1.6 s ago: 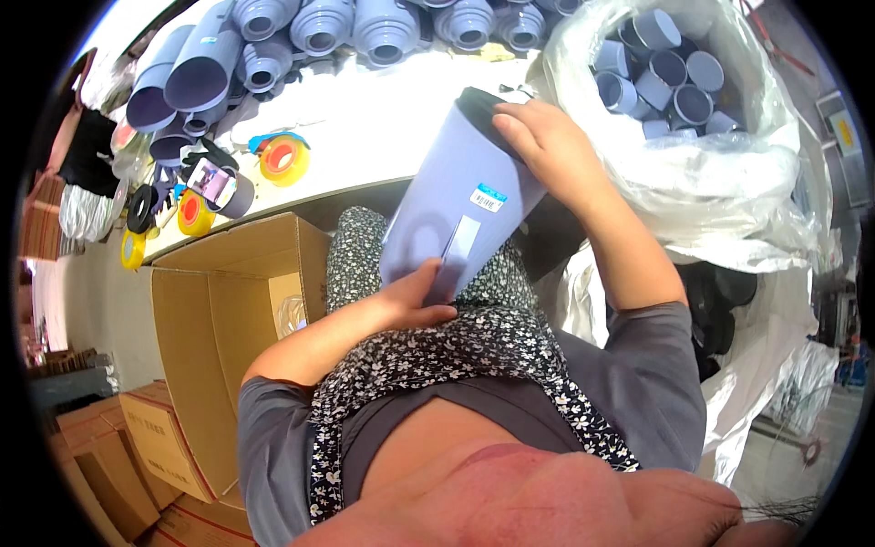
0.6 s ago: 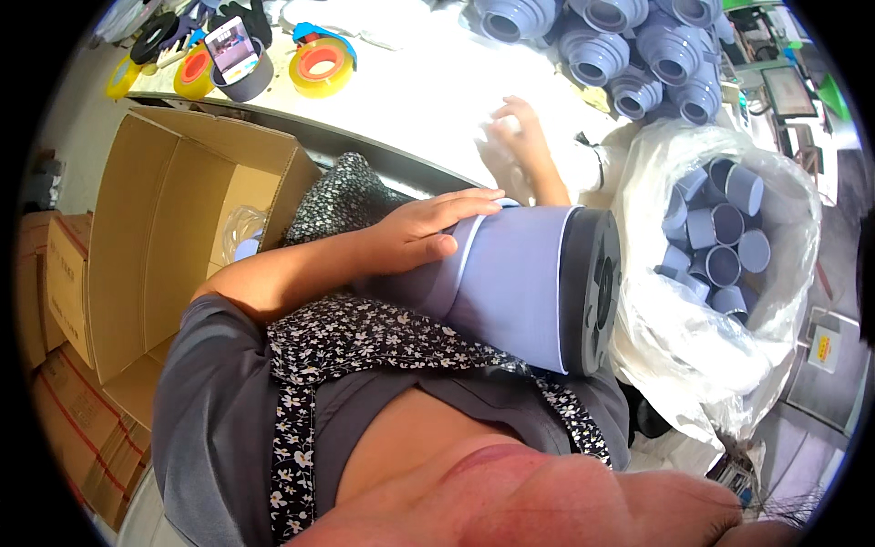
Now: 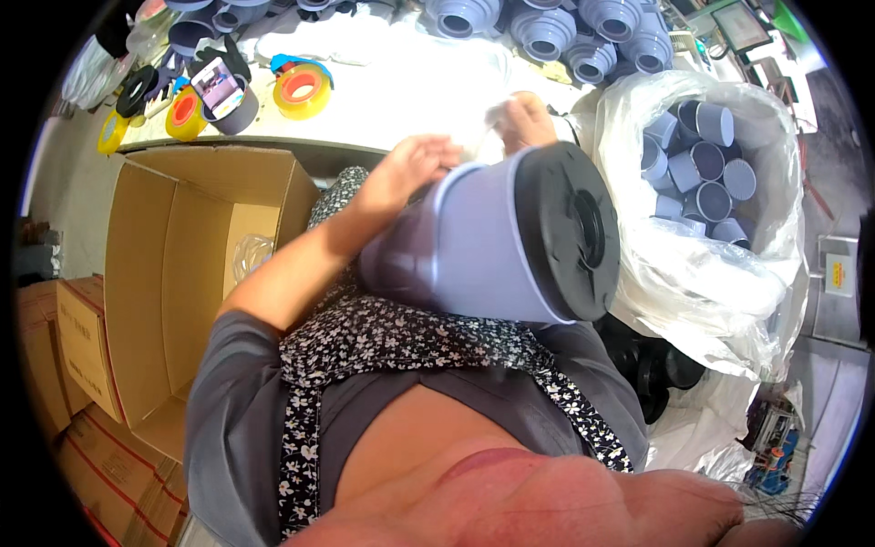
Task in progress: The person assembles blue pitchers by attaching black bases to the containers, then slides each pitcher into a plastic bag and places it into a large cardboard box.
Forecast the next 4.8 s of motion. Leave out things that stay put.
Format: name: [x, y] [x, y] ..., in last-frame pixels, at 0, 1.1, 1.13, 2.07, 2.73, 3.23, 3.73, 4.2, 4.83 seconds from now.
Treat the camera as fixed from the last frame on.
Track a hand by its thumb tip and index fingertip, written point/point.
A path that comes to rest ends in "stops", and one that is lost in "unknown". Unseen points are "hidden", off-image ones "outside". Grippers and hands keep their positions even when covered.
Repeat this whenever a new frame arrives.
blue pitcher: [472, 243] [347, 188] [335, 196] [162, 313] [202, 257] [235, 242] [235, 242] [235, 242] hidden
black round base: [570, 230] [442, 47] [447, 53] hidden hidden hidden hidden hidden hidden
clear plastic bag: [479, 120] [341, 192] [327, 201] [164, 322] [196, 261] [226, 243] [226, 243] [226, 243] hidden
blue pitcher: [611, 14] [611, 14] [611, 14] [611, 14] [611, 14] [611, 14] outside outside [417, 67]
left hand: [432, 153]/[450, 139] [386, 231]/[380, 196] [406, 232]/[405, 192] [98, 323]/[105, 309] [289, 216]/[285, 216] [305, 213]/[310, 213] [301, 222]/[299, 204] [318, 244]/[324, 226] [289, 143]/[305, 116]
right hand: [514, 101]/[505, 105] [407, 293]/[408, 298] [400, 293]/[398, 296] [450, 213]/[446, 209] [453, 220]/[449, 215] [447, 222]/[444, 215] outside outside [519, 228]/[491, 197]

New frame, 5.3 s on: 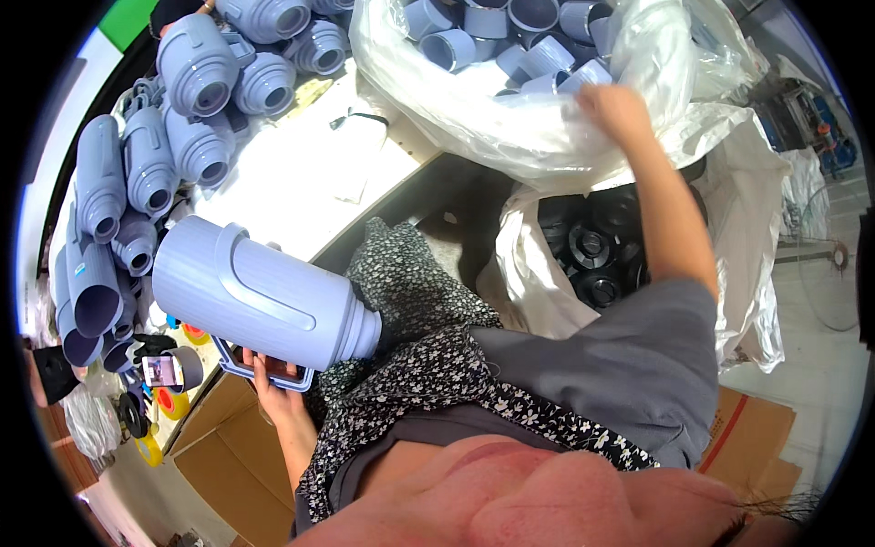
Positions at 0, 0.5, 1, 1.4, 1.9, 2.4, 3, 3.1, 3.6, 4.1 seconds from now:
blue pitcher: [262, 295] [278, 288] [267, 313] [257, 305] [283, 304] [299, 323] [288, 259] [307, 261] [361, 277] [368, 292]
large plastic bag of blue cups: [526, 75] [521, 53] [525, 57] [488, 48] [509, 61] [498, 59] [486, 33] stops
left hand: [255, 360]/[248, 344] [271, 358]/[262, 341] [268, 381]/[259, 362] [257, 382]/[249, 363] [274, 371]/[272, 351] [281, 378]/[290, 374] [281, 351]/[265, 330] [298, 350]/[283, 328] [320, 358]/[308, 331] [349, 347]/[330, 312]
right hand: [575, 100]/[586, 99] [583, 66]/[591, 65] [567, 143]/[570, 138] outside [516, 165]/[522, 155] [474, 67]/[480, 63] [512, 229]/[509, 221] [577, 217]/[583, 205] [612, 263]/[622, 258] [427, 232]/[401, 182]

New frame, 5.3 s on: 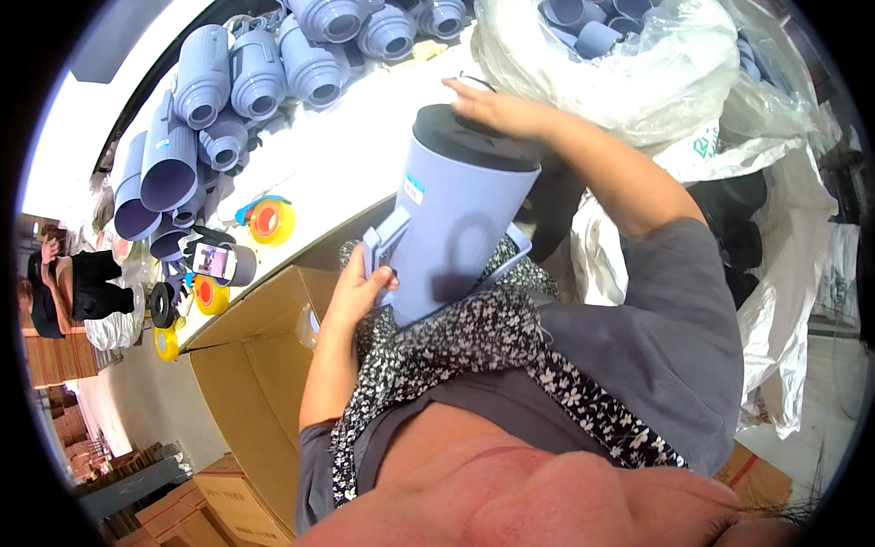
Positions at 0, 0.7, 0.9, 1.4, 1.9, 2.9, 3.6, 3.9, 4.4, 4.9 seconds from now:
blue pitcher: [454, 219] [432, 211] [417, 208] [417, 220] [429, 217] [428, 223] [366, 210] [344, 262] [304, 442] [363, 478]
black round base: [477, 135] [436, 119] [401, 116] [454, 145] [472, 142] [473, 121] [348, 104] [322, 146] hidden hidden
clear plastic bag: hidden hidden hidden hidden [357, 154] [430, 97] [377, 202] [357, 242] [314, 436] [367, 472]
left hand: [382, 265]/[376, 243] [366, 251]/[363, 237] [442, 298]/[437, 258] [319, 238]/[325, 216] [373, 238]/[375, 194] [373, 141]/[373, 134] [377, 275]/[351, 257] [338, 250]/[314, 232] [297, 441]/[284, 436] [372, 451]/[365, 450]
right hand: [459, 81]/[447, 74] [446, 112]/[431, 105] [393, 114]/[399, 115] [487, 186]/[455, 156] [377, 151]/[376, 147] [537, 146]/[530, 143] [444, 300]/[447, 288] [424, 307]/[406, 302] [417, 283]/[408, 277] [516, 213]/[513, 205]

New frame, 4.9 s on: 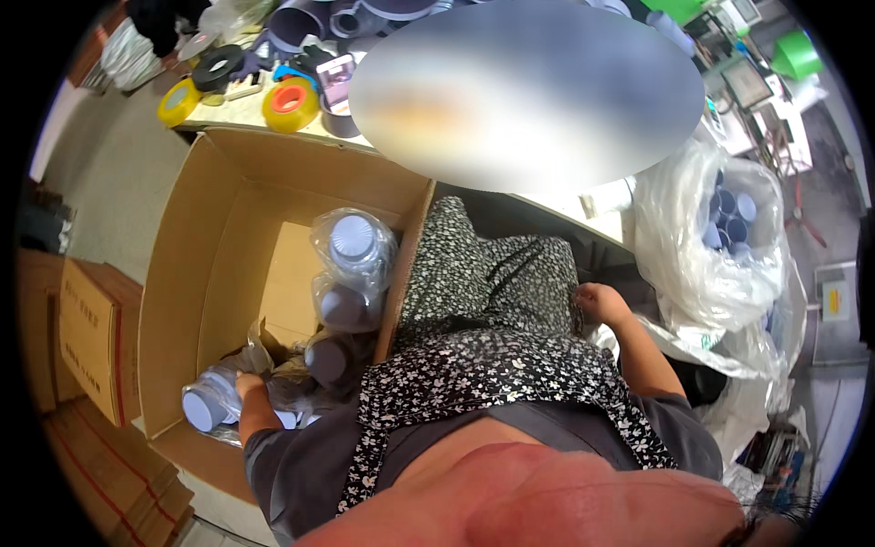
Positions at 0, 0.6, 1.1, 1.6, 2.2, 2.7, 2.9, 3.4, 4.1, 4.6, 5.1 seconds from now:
blue pitcher: [219, 397] [244, 384] [252, 386] [253, 385] [259, 376] stops
clear plastic bag: [223, 392] [249, 385] [256, 385] [257, 380] [255, 374] [264, 357] [263, 365] [260, 367] [266, 371] [238, 435] [238, 435]
blue pitcher: [614, 61] [614, 61] [614, 61] [614, 61] [614, 61] [614, 61] [614, 61] [614, 61] [614, 61] [631, 12] [607, 146]
left hand: [244, 377]/[235, 369] [263, 403]/[260, 390] [266, 411]/[249, 411] [269, 413]/[265, 419] [263, 404]/[261, 407] [274, 386]/[262, 399] [273, 405]/[271, 415] [248, 411]/[244, 410] [232, 383]/[231, 383] [277, 251]/[268, 241] [518, 166]/[525, 158]
right hand: [571, 305]/[570, 298] [577, 277]/[575, 275] [581, 271]/[579, 272] [587, 270]/[583, 267] [594, 272]/[592, 267] [603, 277]/[601, 272] [596, 264]/[594, 260] [591, 255]/[588, 251] [578, 219]/[578, 208] [631, 41]/[646, 63] [634, 271]/[605, 252]

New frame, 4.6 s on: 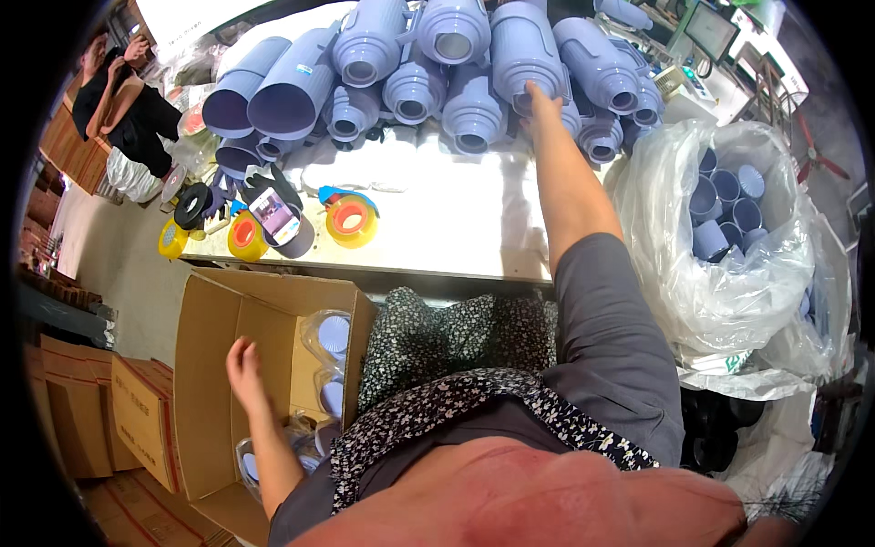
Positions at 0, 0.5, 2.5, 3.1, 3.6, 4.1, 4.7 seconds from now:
blue pitcher: [525, 52] [503, 203] [459, 270] [485, 307] [487, 312] [481, 317] [493, 299]
black round base: hidden hidden hidden [606, 346] [586, 258] [567, 268] [553, 234]
left hand: [251, 348]/[245, 339] [416, 251]/[436, 241] [402, 285]/[404, 275] [417, 312]/[421, 300] [428, 324]/[433, 307] [435, 318]/[437, 298] [435, 346]/[439, 322]
right hand: [529, 83]/[559, 98] [565, 323]/[529, 311] [655, 392]/[661, 396] [622, 353]/[628, 335] [597, 283]/[612, 245] [578, 293]/[581, 260] [559, 256]/[558, 232]

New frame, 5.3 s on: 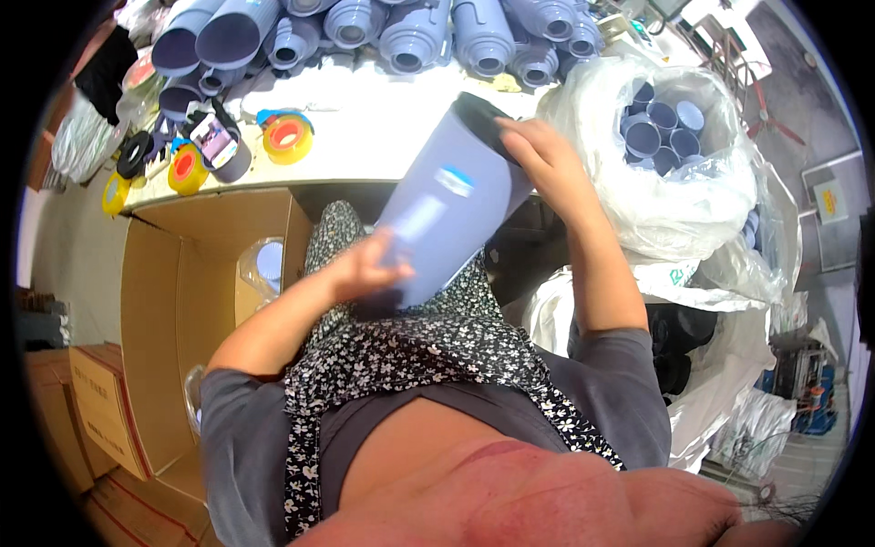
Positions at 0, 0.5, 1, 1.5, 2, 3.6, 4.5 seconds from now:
blue pitcher: [440, 208] [445, 213] [458, 194] [460, 171] [455, 191] stops
black round base: [489, 126] [536, 177] [517, 149] [504, 132] [512, 147] [518, 141] [518, 141]
clear plastic bag: hidden hidden [422, 108] [406, 123] [429, 92] [418, 149] [527, 132]
left hand: [411, 271]/[412, 241] [366, 193]/[363, 177] [409, 215]/[406, 179] [402, 213]/[402, 180] [403, 210]/[400, 180] [412, 159]/[402, 144] [432, 139]/[436, 110]
right hand: [508, 141]/[503, 130] [575, 210]/[551, 188] [484, 109]/[483, 107] [417, 137]/[417, 129] [440, 110]/[442, 123] [424, 150]/[417, 147] [564, 215]/[559, 210]

